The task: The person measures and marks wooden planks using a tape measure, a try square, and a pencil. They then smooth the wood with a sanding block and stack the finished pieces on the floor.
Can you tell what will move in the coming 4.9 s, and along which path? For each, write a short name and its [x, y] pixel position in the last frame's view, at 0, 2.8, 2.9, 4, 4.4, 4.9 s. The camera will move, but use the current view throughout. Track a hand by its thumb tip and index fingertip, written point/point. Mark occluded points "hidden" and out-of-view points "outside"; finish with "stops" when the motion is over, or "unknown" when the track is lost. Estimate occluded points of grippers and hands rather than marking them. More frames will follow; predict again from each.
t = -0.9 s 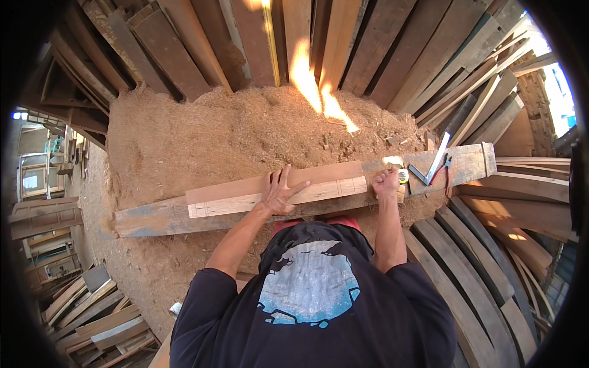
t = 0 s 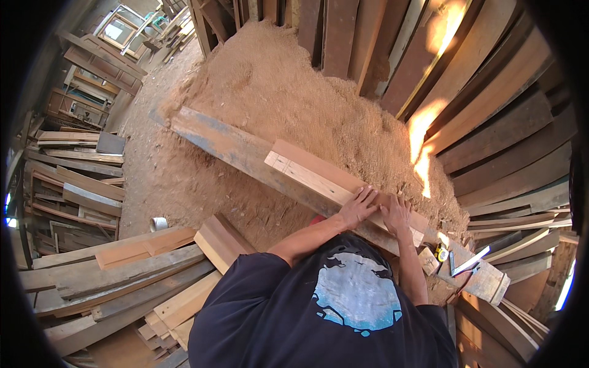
left hand: [364, 216]/[378, 206] [316, 276]/[331, 276] [316, 279]/[329, 279] [289, 307]/[296, 298] [295, 310]/[300, 299] [299, 309]/[305, 298]
right hand: [383, 208]/[391, 195] outside [311, 366]/[313, 365] outside outside [304, 365]/[301, 367]

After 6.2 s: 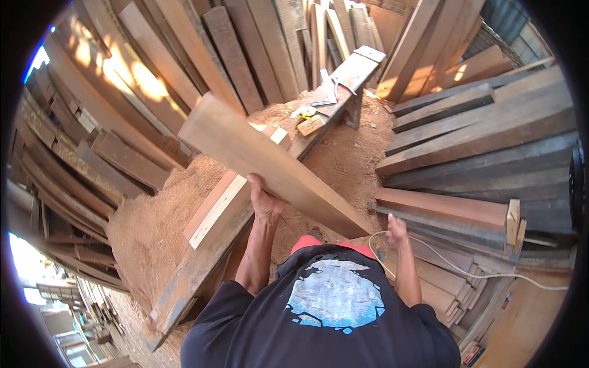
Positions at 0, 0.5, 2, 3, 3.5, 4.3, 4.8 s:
plain light-brown wooden plank: [274, 168] [259, 218] [260, 200] stops
left hand: [255, 173]/[270, 155] [223, 207]/[232, 198] [232, 232]/[231, 220] [214, 256]/[212, 260] [210, 258]/[212, 255] [205, 263]/[207, 263] [205, 262]/[206, 263]
right hand: [394, 214]/[392, 222] [385, 207]/[364, 207] [305, 142]/[307, 144] [308, 136]/[311, 137] [308, 134]/[309, 138] [306, 142]/[303, 138] [305, 143]/[302, 140]

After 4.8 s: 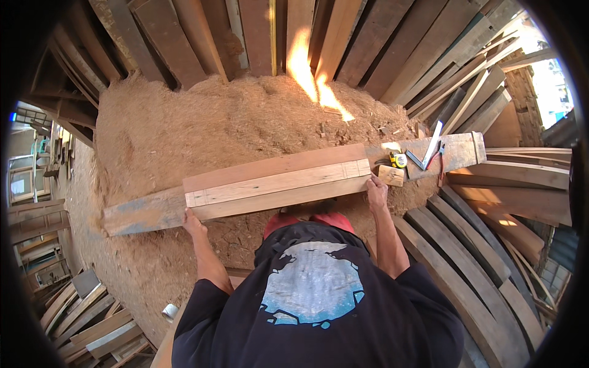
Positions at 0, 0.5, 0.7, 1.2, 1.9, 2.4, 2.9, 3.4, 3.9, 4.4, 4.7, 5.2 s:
metal try square with dark handle: [432, 148] [432, 148] [432, 148] [432, 148] [432, 148] [432, 148] [432, 148] [435, 143] [415, 142] [369, 132] [330, 126] [317, 146]
dark pencil: [381, 161] [381, 161] [381, 161] [381, 161] [381, 161] [381, 161] [390, 167] [395, 151] [400, 142] [411, 107] [390, 108] [379, 119]
left hand: [187, 207]/[187, 206] [188, 209]/[191, 208] [190, 206]/[194, 204] [193, 198]/[192, 196] [310, 199]/[317, 166] [317, 203]/[321, 169] [314, 205]/[319, 172] [312, 205]/[316, 172] [320, 204]/[321, 171] [323, 200]/[326, 165] [322, 183]/[330, 165] [303, 197]/[309, 189]
right hand: [368, 180]/[367, 171] [372, 178]/[370, 170] [374, 179]/[371, 170] [375, 177]/[374, 170] [378, 195]/[382, 195] [406, 179]/[410, 177] [399, 174]/[400, 169] [405, 163]/[405, 157] [405, 149]/[409, 146] [413, 110]/[411, 109] [380, 113]/[376, 111] [360, 123]/[356, 123]

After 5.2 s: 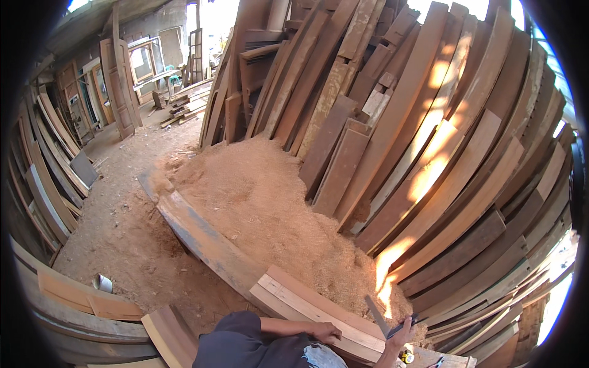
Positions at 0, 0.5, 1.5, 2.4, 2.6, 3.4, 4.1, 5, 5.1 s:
metal try square with dark handle: [378, 316] [387, 328] [326, 363] outside outside [347, 330] [386, 335] [401, 352] [400, 351]
dark pencil: [419, 321] [415, 322] hidden hidden outside [369, 364] [358, 347] [391, 353] [390, 352]
left hand: [332, 343]/[338, 341] [321, 351]/[311, 357] [324, 360]/[310, 364] [330, 359]/[330, 360] [336, 366]/[340, 365] [334, 349]/[331, 352] [275, 293]/[271, 284] [243, 279]/[246, 281] [245, 279]/[246, 281]
right hand: [410, 317]/[407, 316] [405, 319]/[404, 318] [318, 365]/outside outside outside [355, 367]/[369, 361] [351, 350]/[359, 349] [381, 355]/[384, 357] [381, 355]/[384, 357]

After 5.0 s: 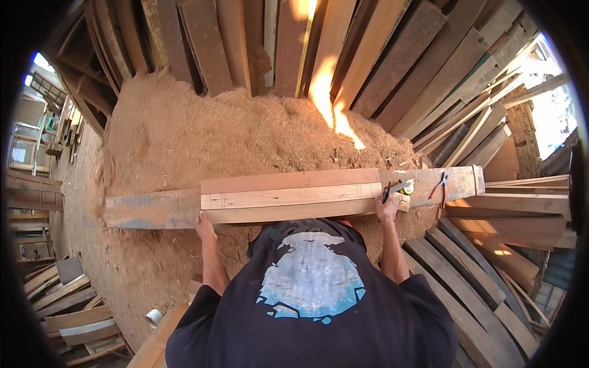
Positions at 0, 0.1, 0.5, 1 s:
right hand: [378, 198]/[382, 198] [377, 197]/[382, 198] [379, 197]/[388, 199] [385, 188]/[391, 189]

